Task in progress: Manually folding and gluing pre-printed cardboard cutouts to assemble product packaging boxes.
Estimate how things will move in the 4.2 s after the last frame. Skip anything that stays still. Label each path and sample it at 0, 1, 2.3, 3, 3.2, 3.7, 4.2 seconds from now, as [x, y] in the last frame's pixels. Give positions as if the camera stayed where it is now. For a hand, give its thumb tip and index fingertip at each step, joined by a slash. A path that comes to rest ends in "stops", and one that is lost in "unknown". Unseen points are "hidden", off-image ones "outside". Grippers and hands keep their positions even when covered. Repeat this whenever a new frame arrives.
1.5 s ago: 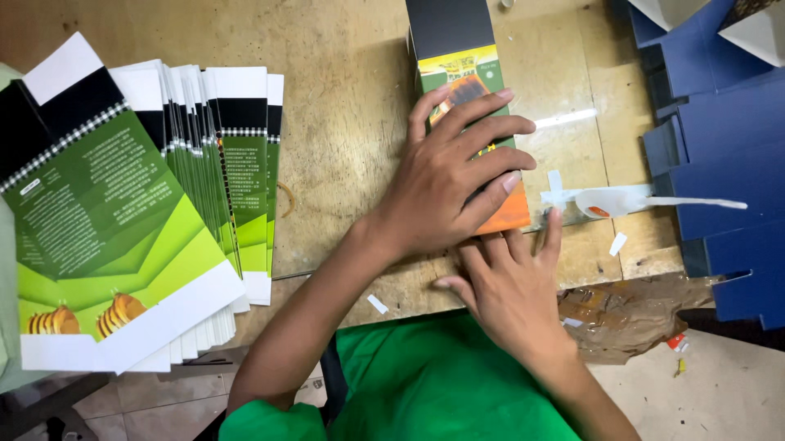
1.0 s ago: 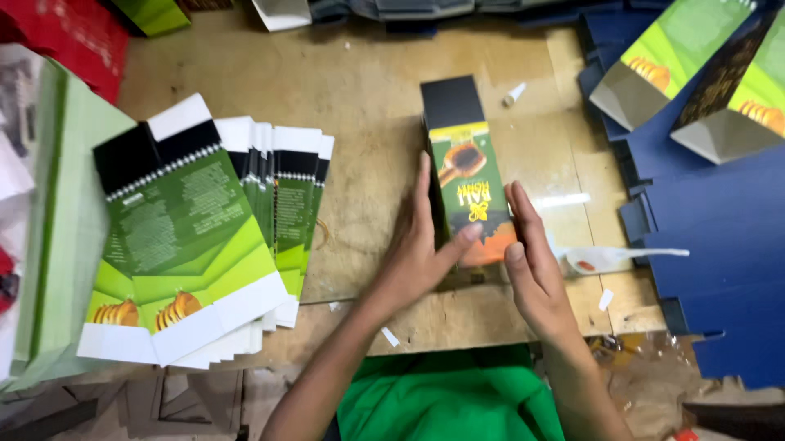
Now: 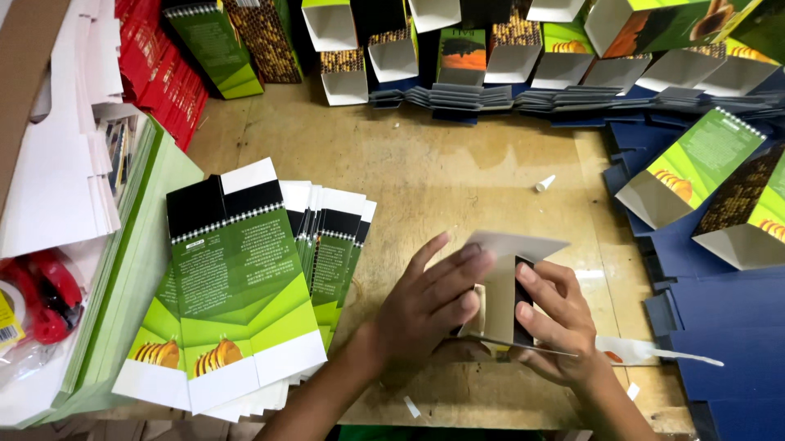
green and black honey box: [503, 300] [501, 304] [479, 293] [474, 307] [477, 316] [485, 319] [489, 320]
left hand: [479, 331]/[480, 303] [488, 342]/[487, 301] [449, 301]/[473, 282] [468, 368]/[478, 308] [492, 354]/[478, 317] [488, 362]/[485, 322] [495, 388]/[485, 318]
right hand: [519, 351]/[520, 311] [519, 354]/[515, 323] [521, 339]/[526, 269] [488, 348]/[516, 294] [491, 360]/[525, 290] [500, 361]/[519, 280] [510, 375]/[510, 292]

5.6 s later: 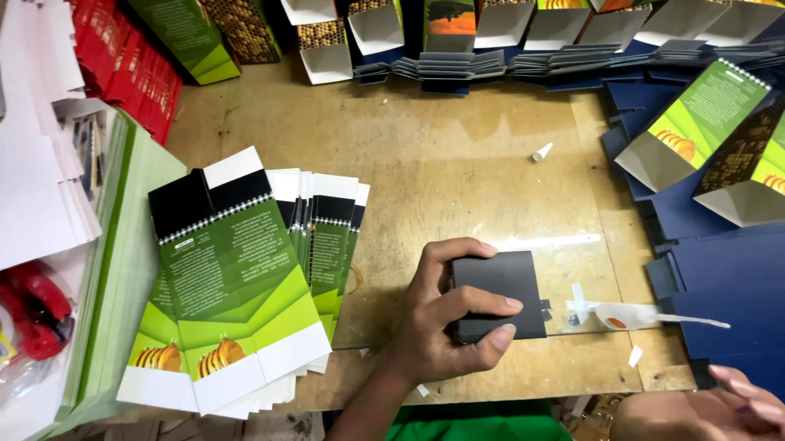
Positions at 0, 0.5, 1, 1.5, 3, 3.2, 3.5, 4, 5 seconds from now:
green and black honey box: [494, 298] [495, 296] [494, 293] [497, 297] [504, 289] [506, 288] [509, 292] [511, 294] [517, 294]
white glue bottle with long nozzle: [627, 317] [630, 312] [667, 349] [715, 398] hidden [779, 416] [643, 308] [609, 290] [609, 290]
left hand: [506, 325]/[513, 312] [507, 327]/[499, 263] [520, 333]/[497, 257] [511, 333]/[488, 250] [483, 306]/[500, 243] [479, 304]/[497, 243] [480, 306]/[498, 249] [486, 314]/[500, 259] [473, 356]/[474, 290]
right hand: [718, 429]/[757, 395] [613, 311]/[619, 294] unknown

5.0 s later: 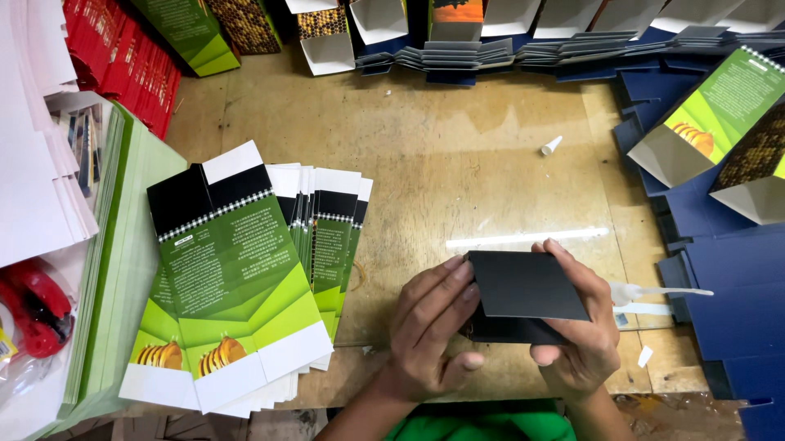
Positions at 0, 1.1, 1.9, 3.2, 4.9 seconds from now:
green and black honey box: [521, 298] [515, 307] [513, 308] [510, 306] outside
left hand: [475, 364]/[476, 293] [487, 356]/[470, 310] [485, 359]/[487, 300] [476, 351]/[486, 310] [433, 316]/[421, 252]
right hand: [546, 359]/[537, 310] [547, 366]/[557, 321] [544, 362]/[557, 302] [553, 396]/[570, 359] outside

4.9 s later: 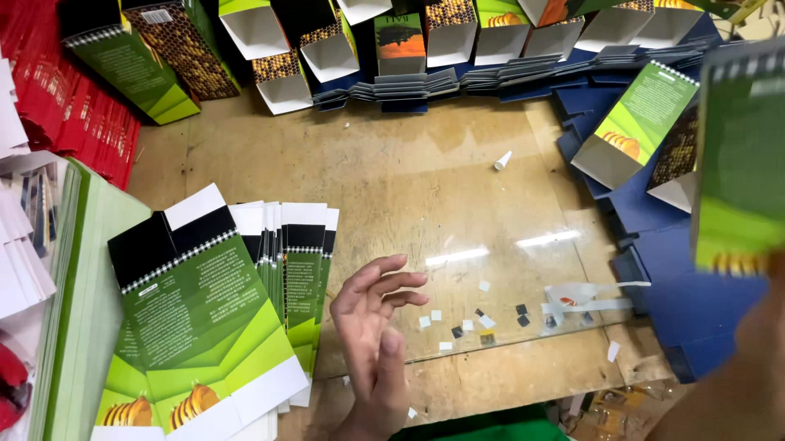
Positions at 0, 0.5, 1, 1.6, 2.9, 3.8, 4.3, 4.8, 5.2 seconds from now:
green and black honey box: [742, 159] hidden hidden hidden [617, 100] [617, 100] hidden hidden hidden
green and black honey box: [190, 325] [190, 325] [172, 332] [404, 280] [444, 332] [418, 261] [404, 266] [409, 248] [436, 210]
white glue bottle with long nozzle: [577, 295] [577, 295] [577, 295] [577, 295] [577, 295] [577, 295] [581, 313] [629, 384] [634, 364]
left hand: [389, 337]/[375, 277] [420, 378]/[420, 340] [257, 397]/[217, 346] [309, 380]/[318, 375] [434, 377]/[391, 283] [400, 289]/[347, 242] [441, 259]/[433, 247] [421, 230]/[417, 224] [507, 295]/[482, 238]

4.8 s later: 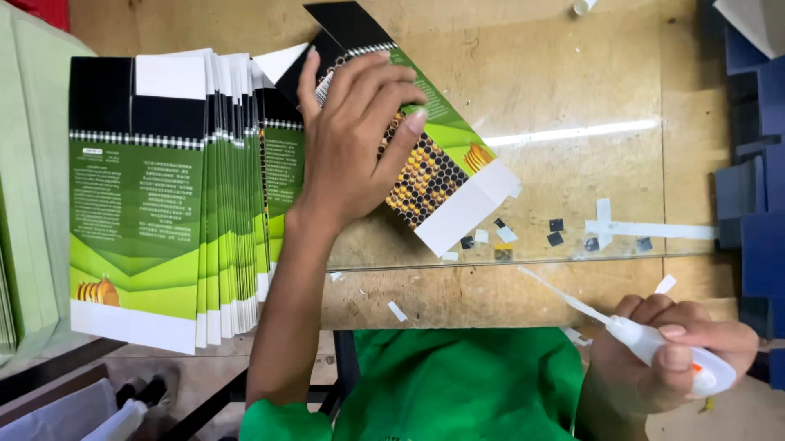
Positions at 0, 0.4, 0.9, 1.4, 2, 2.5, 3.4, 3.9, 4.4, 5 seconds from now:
green and black honey box: [399, 141] [436, 85] [415, 89] [404, 85] [393, 81] [387, 87] [430, 136] [435, 153] stops
white glue bottle with long nozzle: [672, 358] [686, 338] [673, 312] [600, 240] [580, 228] [699, 260] [645, 215] stops
left hand: [422, 113]/[422, 102] [535, 217]/[516, 133] [493, 168]/[486, 155] [471, 156]/[476, 137] [454, 154]/[469, 137] [459, 164]/[463, 142] [449, 250]/[475, 220] [449, 260]/[476, 233] [446, 263]/[481, 231] [450, 262]/[488, 233]
right hand: [669, 340]/[680, 335] [691, 324]/[689, 322] [672, 295]/[679, 293] [569, 210]/[591, 213] [548, 198]/[569, 201] [692, 258]/[728, 224] [473, 310]/[476, 290] [475, 298]/[472, 290] [480, 302]/[471, 292] [479, 289]/[475, 285]

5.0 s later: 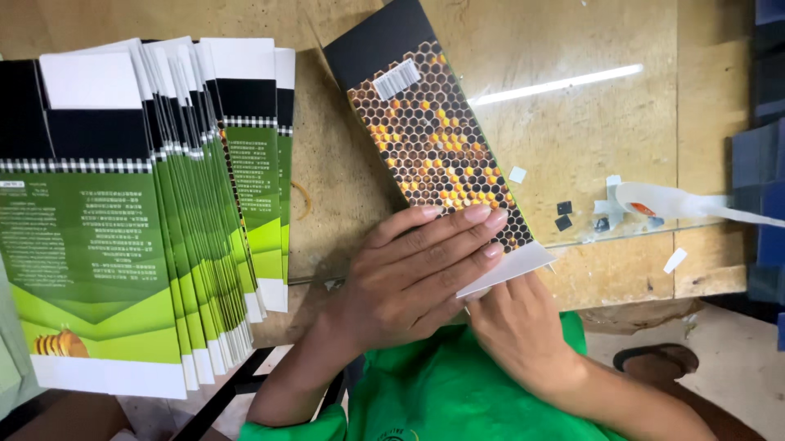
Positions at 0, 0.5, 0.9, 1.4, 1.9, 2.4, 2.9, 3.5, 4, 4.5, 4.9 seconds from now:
green and black honey box: [432, 153] [426, 146] [449, 149] [419, 149] [428, 142] [429, 113] [442, 109] [532, 58] [547, 60] [533, 72] [534, 70]
white glue bottle with long nozzle: [655, 202] [655, 202] [655, 202] [655, 202] [655, 202] [705, 291] [690, 321] [729, 324] [700, 310] [660, 282] [664, 281]
left hand: [466, 290]/[502, 250] [479, 284]/[513, 254] [483, 298]/[509, 258] [464, 351]/[489, 239] [540, 309]/[534, 227] [512, 241]/[528, 204] [513, 243]/[539, 202] [684, 159]/[714, 144] [668, 121]/[620, 105] [648, 131]/[596, 118] [655, 125]/[600, 116]
right hand: [483, 285]/[477, 281] [463, 281]/[456, 278] [493, 312]/[500, 310] [508, 294]/[498, 254] [653, 224]/outside [713, 316]/[720, 268] [691, 306]/[707, 303] [745, 312]/[749, 309] [706, 295]/[722, 292] [652, 257]/[676, 262] [655, 255]/[678, 262]

